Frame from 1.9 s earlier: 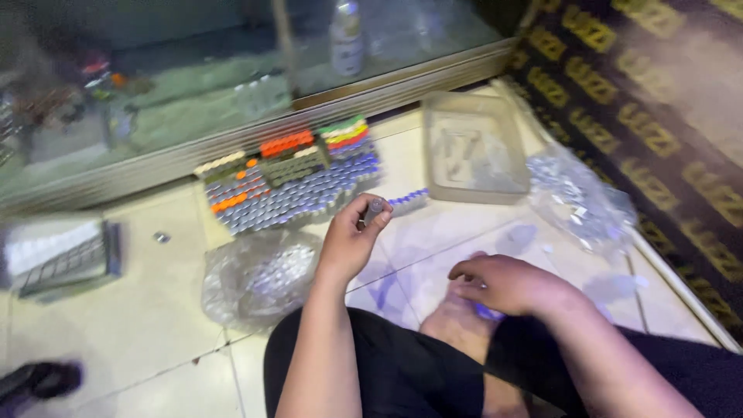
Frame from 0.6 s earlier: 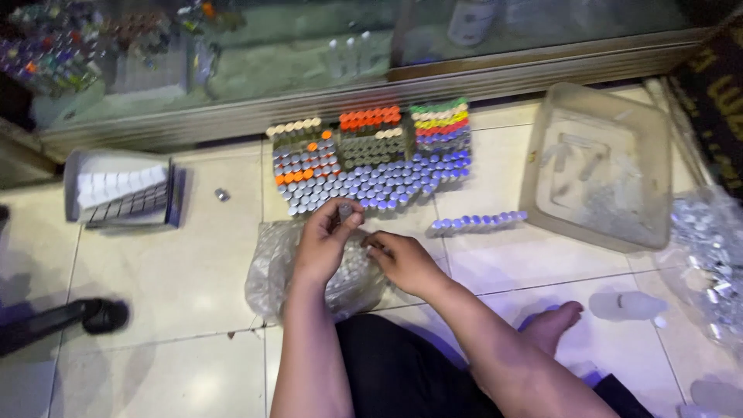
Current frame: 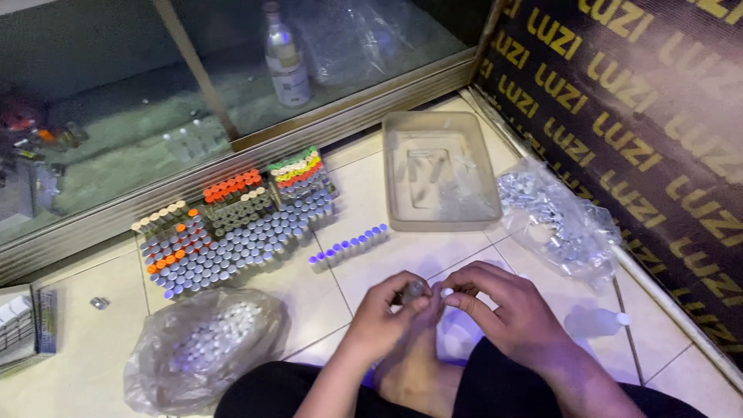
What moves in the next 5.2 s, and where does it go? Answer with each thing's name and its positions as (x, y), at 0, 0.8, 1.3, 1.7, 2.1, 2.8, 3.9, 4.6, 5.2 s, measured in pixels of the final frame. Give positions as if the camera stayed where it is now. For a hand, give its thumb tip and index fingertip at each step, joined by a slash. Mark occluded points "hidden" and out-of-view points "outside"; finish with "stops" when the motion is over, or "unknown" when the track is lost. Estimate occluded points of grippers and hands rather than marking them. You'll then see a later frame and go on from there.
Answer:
small clear glass vial: (411, 293) (429, 301) (433, 303) (428, 309) (428, 315) (426, 317) hidden hidden (427, 296)
white roller-ball plug: (446, 293) (438, 294) (439, 295) (435, 302) (433, 310) (429, 311) hidden hidden (431, 288)
left hand: (423, 300)/(427, 294) (443, 302)/(449, 292) (445, 307)/(441, 315) (441, 308)/(438, 318) (438, 315)/(436, 325) (437, 318)/(435, 321) (446, 320)/(446, 280) (453, 315)/(456, 304) (440, 298)/(446, 300)
right hand: (449, 294)/(443, 288) (442, 299)/(448, 298) (441, 296)/(444, 300) (437, 304)/(443, 305) (441, 318)/(432, 287) (435, 323)/(431, 314) (456, 328)/(449, 325) (443, 329)/(436, 318) (431, 293)/(428, 285)

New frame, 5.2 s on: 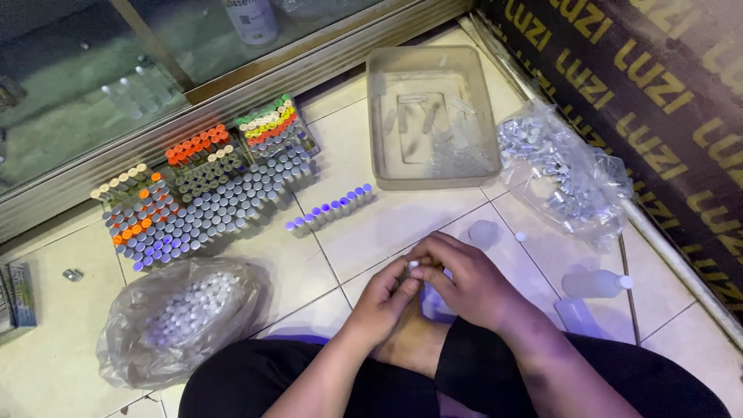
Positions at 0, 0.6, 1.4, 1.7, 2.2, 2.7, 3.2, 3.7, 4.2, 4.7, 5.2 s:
small clear glass vial: (410, 273) (398, 264) (390, 268) (394, 268) stops
white roller-ball plug: (413, 265) (399, 255) (392, 259) (395, 261) (394, 264) (399, 263) (402, 263) (401, 262) (404, 265) (399, 263) (398, 263)
left hand: (423, 276)/(431, 276) (403, 271)/(410, 279) (395, 267)/(404, 275) (397, 270)/(405, 276) (411, 269)/(421, 271) (404, 272)/(407, 278) (406, 273)/(409, 279) (408, 273)/(411, 279) (409, 275)/(412, 278) (406, 272)/(408, 278) (404, 271)/(409, 277)
right hand: (413, 271)/(411, 262) (420, 260)/(419, 250) (456, 252)/(428, 262) (462, 256)/(432, 259) (452, 276)/(404, 271) (464, 274)/(410, 268) (463, 274)/(411, 252) (466, 268)/(415, 277) (465, 270)/(426, 286) (451, 290)/(425, 313) (446, 298)/(410, 302)

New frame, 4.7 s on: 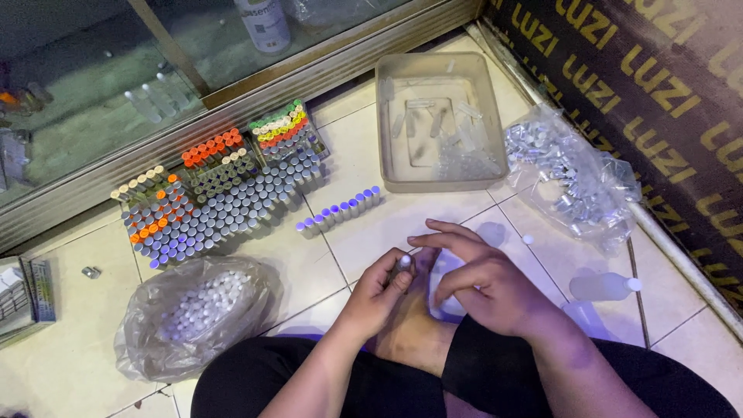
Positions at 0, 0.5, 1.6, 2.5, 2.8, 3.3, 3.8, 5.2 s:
small clear glass vial: (403, 266) (402, 266) (403, 266) (398, 262) (391, 251) (386, 241) (390, 246) (414, 270)
white roller-ball plug: (405, 260) (404, 259) (405, 260) (400, 257) (393, 246) (389, 236) (393, 238) hidden
shiny silver vial cap: hidden hidden hidden hidden hidden hidden (563, 187) (434, 266)
left hand: (412, 268)/(414, 275) (410, 267)/(414, 274) (411, 272)/(414, 271) (408, 267)/(408, 273) (404, 254)/(406, 248) (401, 246)/(400, 235) (399, 252)/(404, 242) (432, 276)/(430, 257)
right hand: (455, 284)/(430, 306) (451, 292)/(416, 296) (447, 284)/(400, 290) (538, 217)/(518, 198) (561, 185)/(551, 186) (538, 180)/(543, 178) (557, 187)/(557, 189) (430, 249)/(441, 270)

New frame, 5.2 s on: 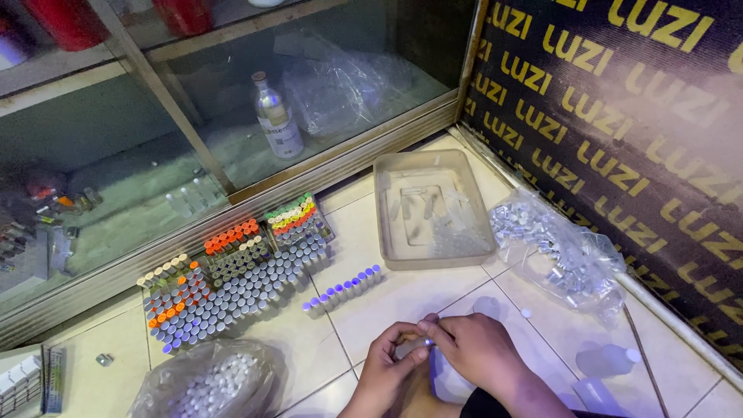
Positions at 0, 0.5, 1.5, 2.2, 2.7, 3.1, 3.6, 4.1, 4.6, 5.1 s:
small clear glass vial: (411, 346) (410, 344) (407, 350) (405, 347) (404, 348) (409, 358) (403, 362) (398, 367) (393, 368) (397, 354)
left hand: (428, 351)/(425, 333) (425, 347)/(419, 338) (427, 353)/(418, 344) (415, 352)/(413, 347) (413, 353)/(406, 349) (418, 372)/(408, 336) (350, 323)/(404, 307) (363, 319)/(425, 319) (355, 316)/(418, 312) (351, 311)/(418, 312)
right hand: (423, 324)/(437, 345) (428, 347)/(421, 323) (430, 344)/(423, 339) (420, 341)/(424, 347) (417, 341)/(423, 350) (415, 343)/(423, 348) (433, 360)/(427, 354) (414, 359)/(407, 353) (416, 378)/(408, 361) (422, 358)/(423, 352)

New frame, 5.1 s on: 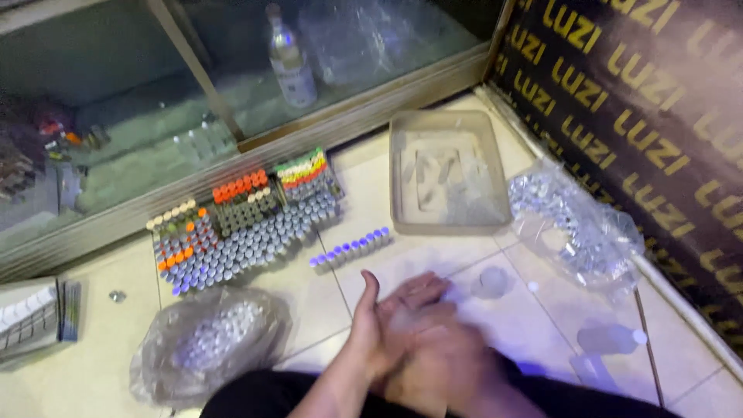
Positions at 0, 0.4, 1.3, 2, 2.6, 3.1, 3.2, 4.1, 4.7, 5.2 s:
small clear glass vial: (404, 319) (419, 343) (441, 300) (409, 344) (421, 328) (420, 318) (433, 295) (396, 338) (433, 295) (404, 337)
shiny silver vial cap: hidden hidden (474, 306) (436, 332) (451, 330) (455, 307) (470, 300) (426, 330) (463, 297) hidden
left hand: (361, 274)/(429, 280) (339, 275)/(404, 269) (347, 280)/(404, 266) (345, 276)/(418, 270) (332, 272)/(394, 263) (344, 277)/(399, 263) (338, 272)/(387, 258) (354, 276)/(424, 280) (357, 278)/(421, 273) (350, 269)/(430, 273)
right hand: (429, 325)/(430, 319) (438, 336)/(440, 340) (442, 304)/(446, 311) (420, 319)/(420, 308) (424, 343)/(414, 336) (427, 304)/(422, 313) (450, 290)/(455, 303) (406, 330)/(401, 326) (440, 303)/(441, 304) (414, 332)/(411, 317)

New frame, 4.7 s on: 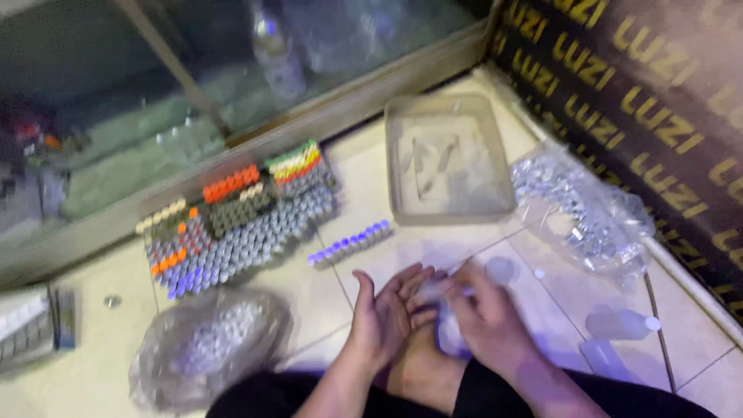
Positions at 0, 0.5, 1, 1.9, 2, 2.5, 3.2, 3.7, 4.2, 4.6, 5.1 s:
small clear glass vial: (434, 290) (404, 337) (404, 352) (474, 288) (394, 327) (383, 350) (432, 300) (419, 327) (415, 329) (405, 310) hidden
shiny silver vial cap: (466, 291) hidden hidden (492, 299) (421, 332) (404, 352) (470, 303) (458, 325) (452, 318) hidden hidden
left hand: (354, 276)/(420, 268) (346, 269)/(430, 268) (335, 270)/(408, 259) (354, 272)/(430, 269) (356, 273)/(440, 273) (336, 268)/(405, 259) (349, 278)/(417, 270) (341, 277)/(419, 275) (327, 276)/(391, 258) (344, 277)/(404, 261) (335, 269)/(409, 261)
right hand: (442, 298)/(442, 300) (415, 333)/(412, 316) (410, 347)/(402, 323) (448, 304)/(444, 297) (413, 334)/(408, 318) (411, 351)/(412, 346) (437, 310)/(434, 309) (431, 334)/(421, 326) (426, 318)/(421, 317) (432, 310)/(432, 312) (432, 322)/(432, 317)

